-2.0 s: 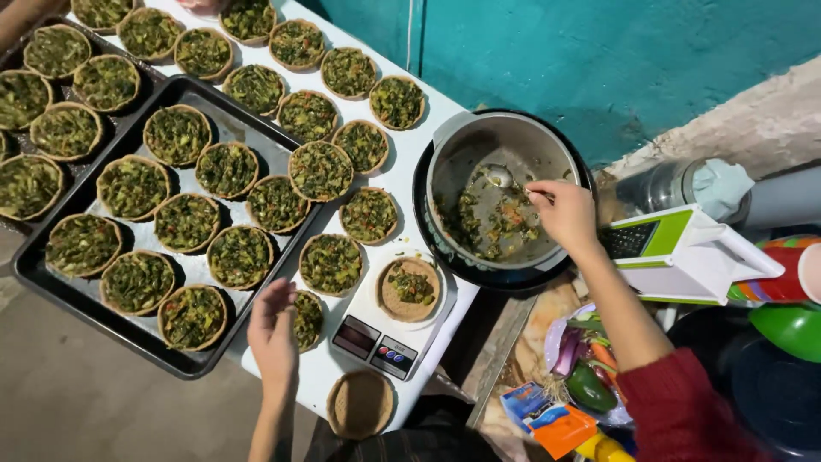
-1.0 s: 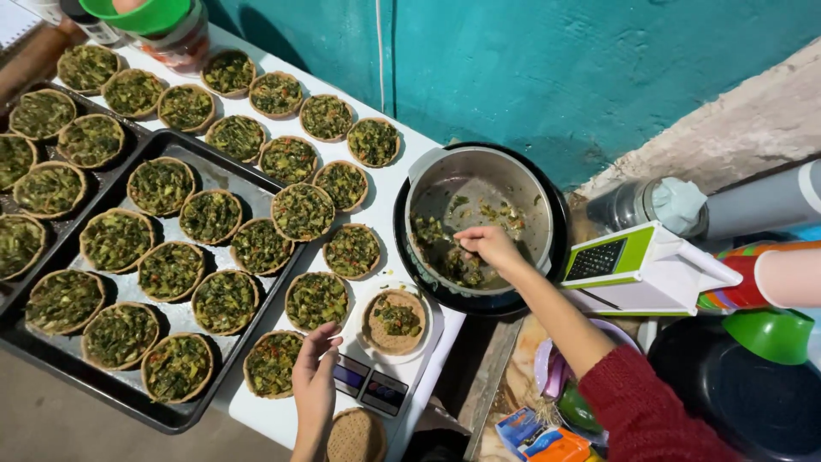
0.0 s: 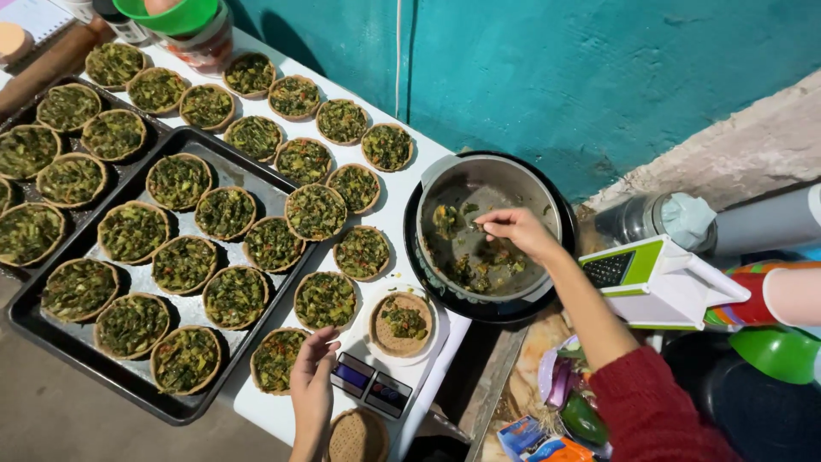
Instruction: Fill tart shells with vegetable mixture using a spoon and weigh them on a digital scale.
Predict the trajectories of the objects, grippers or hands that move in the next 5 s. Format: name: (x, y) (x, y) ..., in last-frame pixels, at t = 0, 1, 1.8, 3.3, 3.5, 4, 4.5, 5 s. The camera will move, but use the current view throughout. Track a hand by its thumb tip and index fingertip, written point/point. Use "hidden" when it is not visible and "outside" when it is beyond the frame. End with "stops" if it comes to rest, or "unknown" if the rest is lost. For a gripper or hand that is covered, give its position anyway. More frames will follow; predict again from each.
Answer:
metal spoon: (462, 223) (422, 317) (413, 341) (445, 268) (451, 262) (455, 262) (442, 238) (447, 222)
left hand: (331, 357)/(330, 330) (341, 369)/(334, 344) (418, 353)/(364, 308) (415, 359)/(352, 311) (417, 362)/(352, 314) (414, 365)/(348, 321) stops
right hand: (486, 228)/(477, 223) (459, 352)/(435, 328) (457, 357)/(430, 344) (469, 296)/(459, 279) (474, 287)/(469, 267) (474, 275)/(468, 262) (462, 258)/(456, 246) (463, 243)/(459, 232)

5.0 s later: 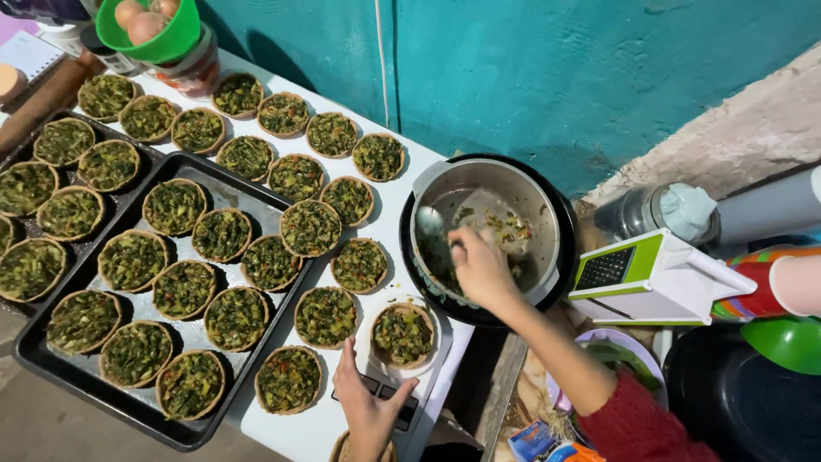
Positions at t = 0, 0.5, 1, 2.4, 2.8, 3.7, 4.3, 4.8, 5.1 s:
metal spoon: (439, 231) (445, 249) (452, 211) (457, 288) (474, 285) (500, 265) (477, 261) (466, 275) (463, 272)
right hand: (456, 251)/(451, 240) (455, 259)/(452, 254) (458, 221)/(456, 216) (496, 299)/(483, 284) (507, 294)/(495, 282) (525, 273)/(510, 265) (502, 256)/(491, 255) (487, 281)/(479, 275) (484, 273)/(477, 268)

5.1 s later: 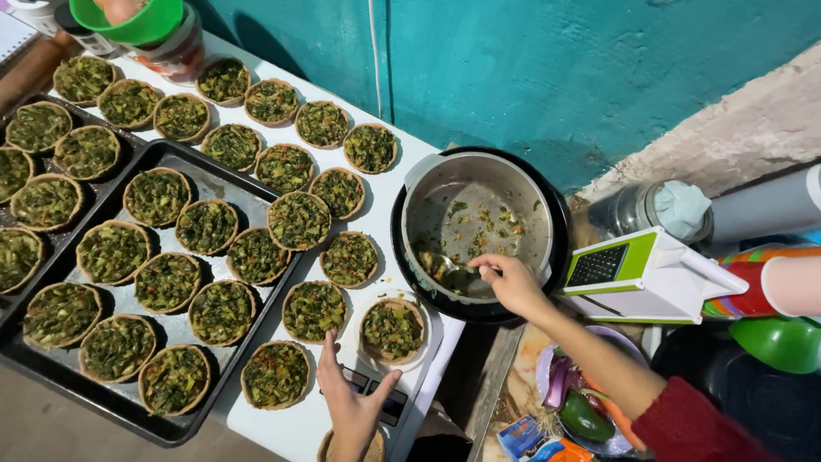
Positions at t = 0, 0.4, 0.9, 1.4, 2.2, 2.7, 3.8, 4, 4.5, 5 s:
metal spoon: (458, 268) (464, 243) (425, 317) (406, 336) (415, 331) (428, 324) (410, 349) (409, 350) (431, 311) (449, 268)
left hand: (400, 372)/(327, 333) (313, 371)/(289, 347) (279, 396)/(268, 371) (297, 395)/(290, 368) (325, 388)/(317, 361) (364, 385)/(352, 357) (374, 382)/(373, 355) (374, 381)/(373, 357) (365, 381)/(365, 358) (341, 383)/(341, 359)
right hand: (480, 269)/(473, 264) (493, 253)/(484, 245) (457, 326)/(447, 316) (456, 363)/(428, 344) (460, 353)/(433, 338) (464, 351)/(447, 332) (455, 370)/(429, 355) (455, 373)/(428, 357) (468, 323)/(448, 315) (474, 276)/(462, 271)

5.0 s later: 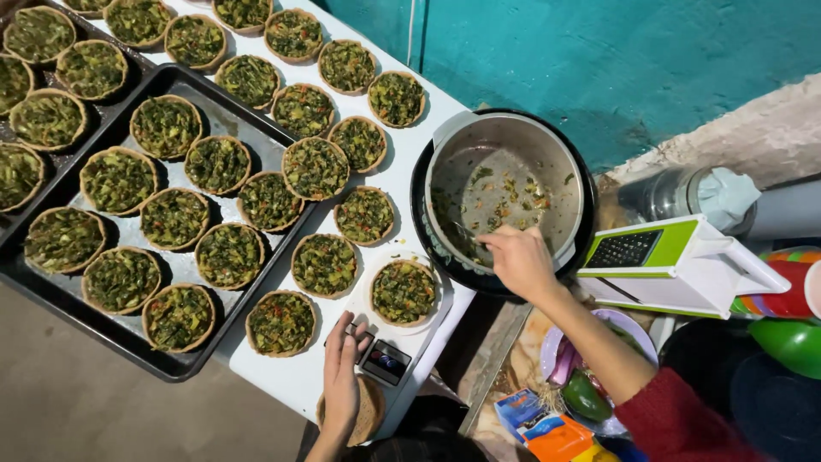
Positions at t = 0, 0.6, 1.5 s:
metal spoon: (467, 234) (481, 225) (427, 291)
left hand: (346, 336)/(347, 313) (340, 337)/(342, 313) (288, 351)/(294, 334)
right hand: (493, 244)/(481, 238) (509, 236)/(498, 227) (471, 313)/(450, 295)

